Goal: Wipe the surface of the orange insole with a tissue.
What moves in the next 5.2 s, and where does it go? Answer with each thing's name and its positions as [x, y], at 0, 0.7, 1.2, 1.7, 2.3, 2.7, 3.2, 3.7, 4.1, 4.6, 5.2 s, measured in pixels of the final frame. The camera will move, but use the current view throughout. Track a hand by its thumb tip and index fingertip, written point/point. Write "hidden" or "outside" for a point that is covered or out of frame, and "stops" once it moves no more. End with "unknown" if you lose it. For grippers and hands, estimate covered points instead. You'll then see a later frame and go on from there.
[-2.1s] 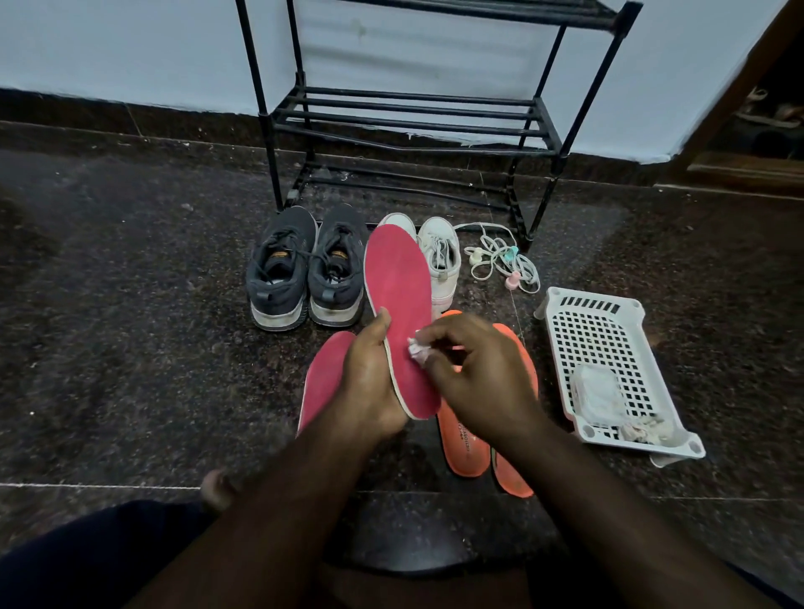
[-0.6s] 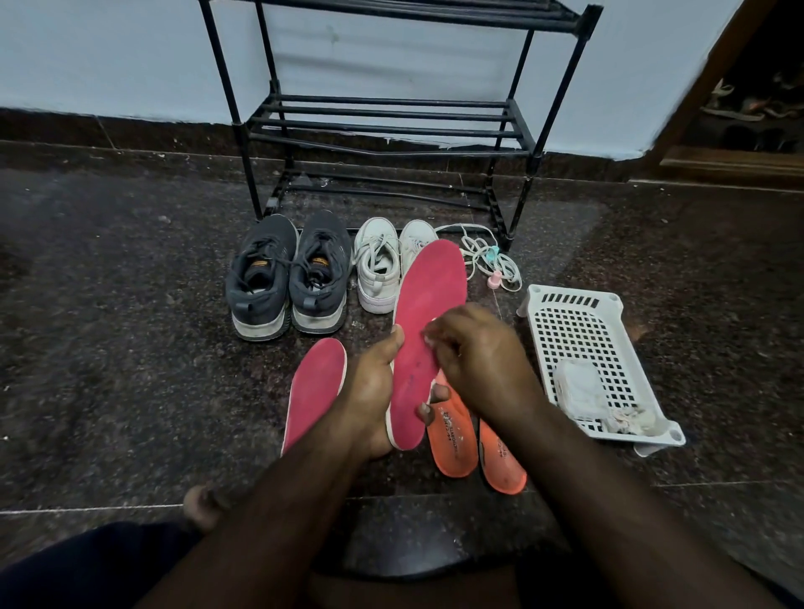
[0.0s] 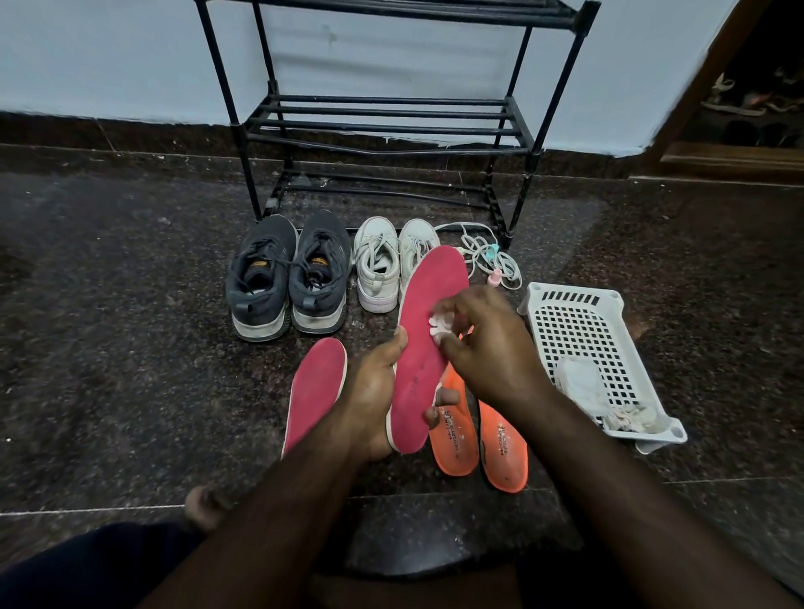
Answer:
pink-red insole: [421, 348] [412, 329] [409, 330] [405, 324] [411, 366] [420, 394] [414, 392] [418, 389] [420, 391] [414, 386] [407, 383]
small crumpled white tissue: [438, 328] [403, 356] [413, 344] [394, 381] [446, 305] [431, 320] [406, 348] [443, 332] [444, 322] [448, 322] [416, 362]
left hand: [407, 328]/[449, 347] [392, 332]/[443, 342] [389, 327]/[439, 331] [378, 323]/[428, 334] [402, 323]/[436, 324] [396, 327]/[453, 346] [401, 326]/[452, 353] [388, 320]/[445, 345] [392, 323]/[451, 350] [378, 318]/[438, 343] [372, 321]/[422, 341]
right hand: [443, 336]/[436, 317] [420, 355]/[411, 348] [426, 341]/[418, 336] [414, 375]/[393, 374] [446, 308]/[442, 286] [444, 323]/[431, 318] [417, 349]/[413, 348] [453, 338]/[435, 319] [456, 327]/[445, 324] [453, 316]/[440, 298] [423, 374]/[416, 371]

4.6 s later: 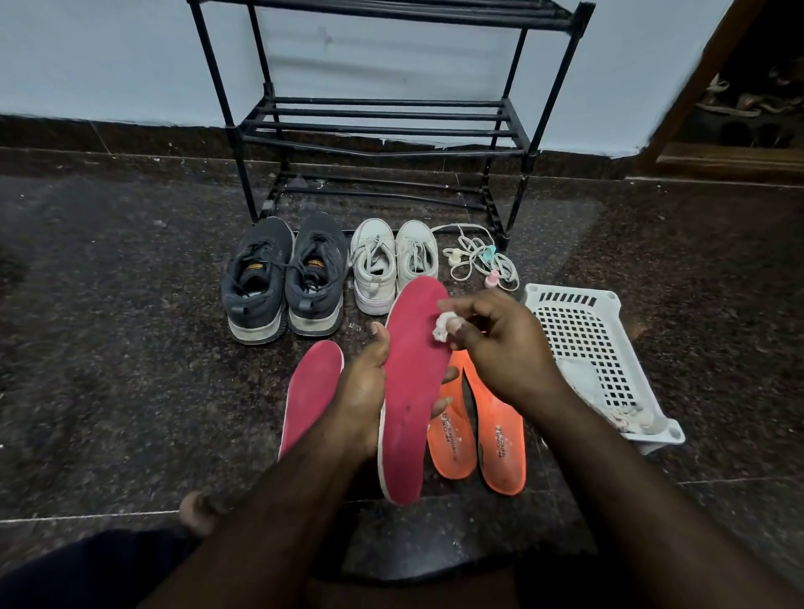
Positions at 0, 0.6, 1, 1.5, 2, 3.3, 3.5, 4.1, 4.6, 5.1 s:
pink-red insole: [411, 389] [404, 386] [395, 378] [391, 358] [392, 360] [390, 333] [390, 334] [389, 336] [386, 340] [416, 363]
small crumpled white tissue: [445, 325] [412, 366] [401, 377] [385, 396] [407, 373] [384, 388] [399, 351] [418, 347] [392, 410] [630, 364]
left hand: [374, 321]/[435, 345] [368, 325]/[419, 344] [361, 323]/[415, 341] [347, 316]/[402, 335] [346, 307]/[405, 325] [371, 317]/[436, 341] [376, 322]/[433, 337] [374, 319]/[429, 338] [372, 329]/[424, 341] [401, 345]/[452, 356]
right hand: [449, 319]/[436, 301] [420, 378]/[412, 374] [406, 380]/[398, 379] [388, 388]/[375, 387] [407, 366]/[402, 362] [398, 388]/[377, 381] [408, 360]/[399, 354] [413, 362]/[406, 343] [393, 407]/[387, 407] [632, 373]/[631, 366]

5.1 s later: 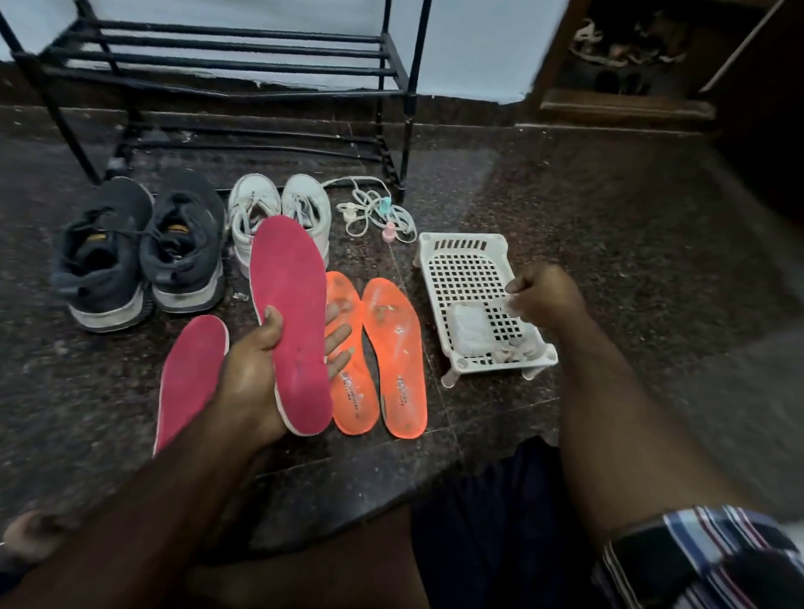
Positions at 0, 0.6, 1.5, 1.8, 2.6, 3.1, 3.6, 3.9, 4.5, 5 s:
pink-red insole: [295, 324] [293, 324] [288, 315] [278, 309] [274, 305] [273, 303] [268, 305] stops
larger crumpled white tissue: [509, 353] [506, 335] [292, 326] [275, 358] [260, 363] [262, 345] [261, 330] [259, 368] [264, 359] [257, 339]
left hand: [274, 307]/[335, 312] [278, 305]/[339, 311] [276, 298]/[333, 307] [259, 296]/[317, 304] [254, 290]/[323, 308] [256, 295]/[312, 303] stops
right hand: [514, 308]/[512, 300] [514, 350]/[517, 340] [302, 328]/[298, 307] [287, 364]/[274, 366] [270, 364]/[260, 364] [279, 353]/[266, 334] [279, 334]/[270, 333] [277, 357]/[266, 360] [282, 357]/[265, 352] [283, 328]/[264, 327]

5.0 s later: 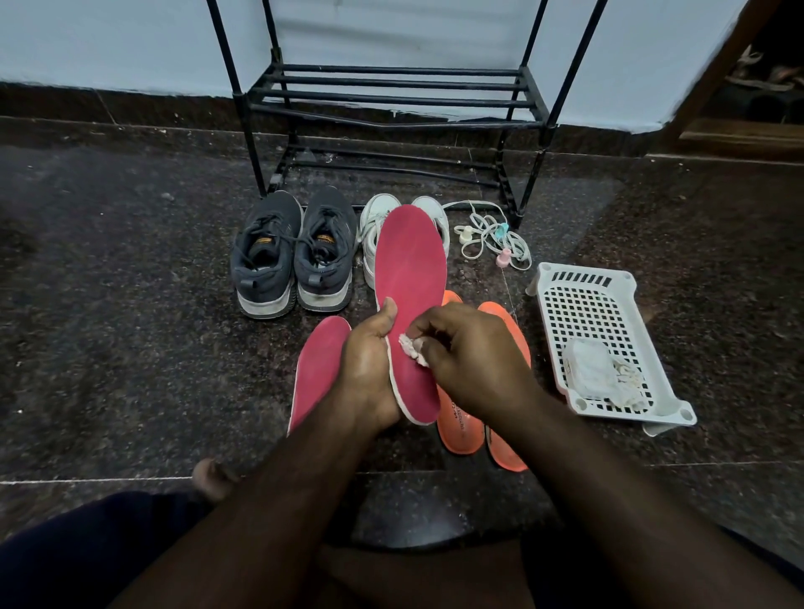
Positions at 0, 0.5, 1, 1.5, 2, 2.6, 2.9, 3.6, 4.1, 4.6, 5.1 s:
pink-red insole: [411, 313] [401, 310] [408, 320] [434, 354] [438, 360] [437, 354] [436, 357] [431, 358] [436, 360] [419, 333] [405, 319]
larger crumpled white tissue: [413, 349] [406, 380] [415, 348] [442, 300] [448, 291] [474, 293] [452, 305] [431, 310] [440, 303] [413, 335] [404, 364]
left hand: [395, 306]/[449, 320] [387, 297]/[439, 312] [406, 308]/[439, 313] [439, 363]/[459, 319] [441, 369]/[464, 332] [438, 364]/[459, 317] [438, 365]/[461, 321] [436, 364]/[461, 322] [438, 368]/[460, 325] [406, 304]/[441, 314] [378, 296]/[434, 306]
right hand: [425, 341]/[410, 338] [410, 371]/[405, 377] [431, 342]/[416, 339] [449, 299]/[437, 292] [460, 294]/[449, 286] [495, 292]/[470, 283] [473, 308]/[456, 302] [443, 324]/[434, 307] [462, 309]/[445, 303] [420, 344]/[407, 340] [411, 352]/[408, 361]

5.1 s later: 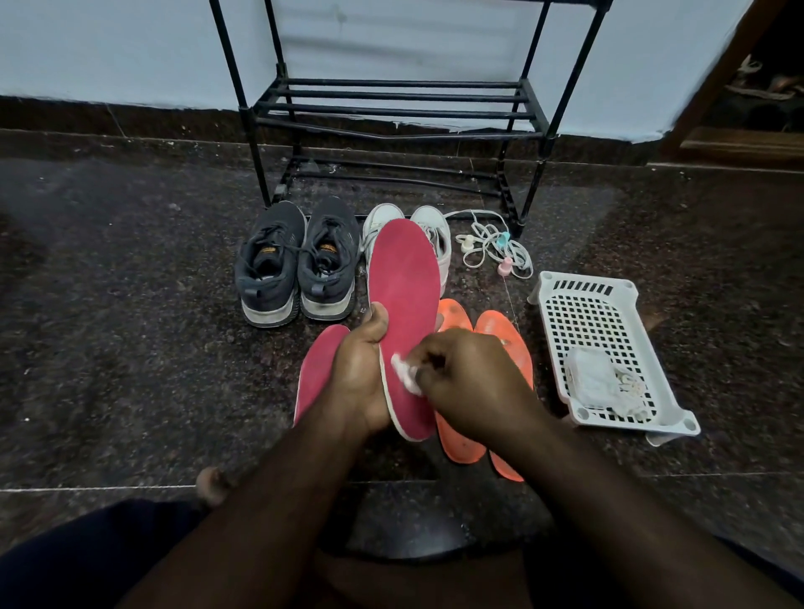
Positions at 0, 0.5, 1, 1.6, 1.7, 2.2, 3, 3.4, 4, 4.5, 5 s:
pink-red insole: [407, 328] [383, 326] [391, 403] [390, 401] [391, 395] [387, 392] [371, 461] stops
larger crumpled white tissue: [406, 373] [462, 331] [452, 390] [451, 402] [448, 404] [451, 402] [487, 364] [489, 361] [469, 306] [434, 311] [421, 329]
orange insole: [459, 441] [459, 441] [459, 441] [459, 441] [459, 441] [459, 441] [484, 378] [496, 364] hidden [461, 403] [428, 381]
left hand: [380, 305]/[436, 315] [365, 301]/[400, 304] [374, 384]/[382, 374] [369, 416]/[382, 398] [377, 426]/[389, 401] [387, 433]/[388, 392] [437, 377]/[429, 369] [439, 369]/[413, 337] [418, 357]/[447, 350] [388, 315]/[438, 337] [398, 308]/[424, 324]
right hand: [413, 361]/[410, 370] [467, 335]/[456, 320] [467, 393]/[448, 383] [466, 401]/[444, 393] [465, 400]/[445, 393] [466, 398]/[445, 393] [490, 365]/[482, 357] [496, 362]/[485, 352] [473, 313]/[468, 286] [445, 313]/[432, 301] [430, 325]/[417, 317]

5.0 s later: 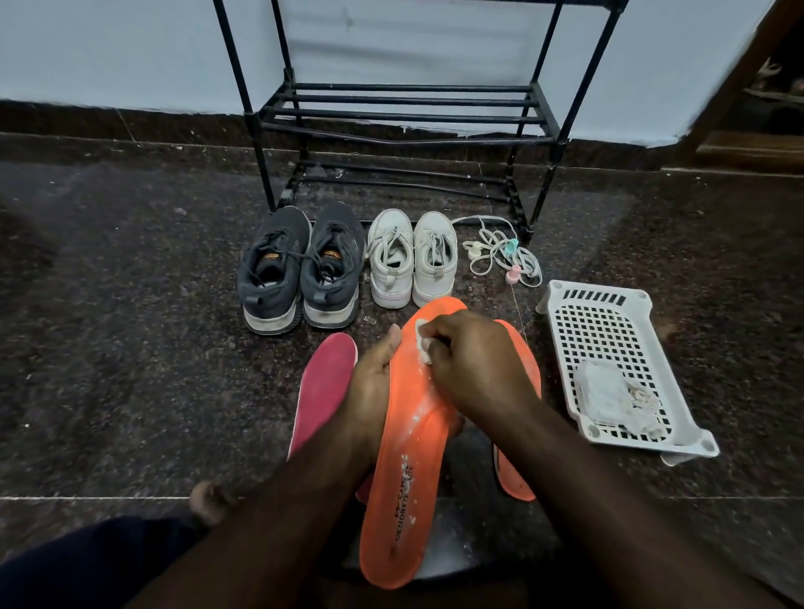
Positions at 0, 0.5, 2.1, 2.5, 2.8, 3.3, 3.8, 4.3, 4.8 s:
larger crumpled white tissue: [423, 343] [416, 350] [403, 380] [397, 399] [393, 405] [404, 395] [399, 391] [391, 373] [406, 379]
orange insole: [413, 437] [409, 435] hidden hidden hidden [389, 353] [382, 348] [383, 345] [411, 334]
left hand: [399, 321]/[427, 336] [397, 329]/[451, 346] unknown
right hand: [433, 338]/[420, 329] [417, 353]/[411, 349] [412, 378]/[398, 377] [409, 399]/[396, 403] [403, 416]/[385, 390] [424, 386]/[390, 370] [410, 396]/[389, 374] [400, 383]/[388, 367] [411, 379]/[396, 366]

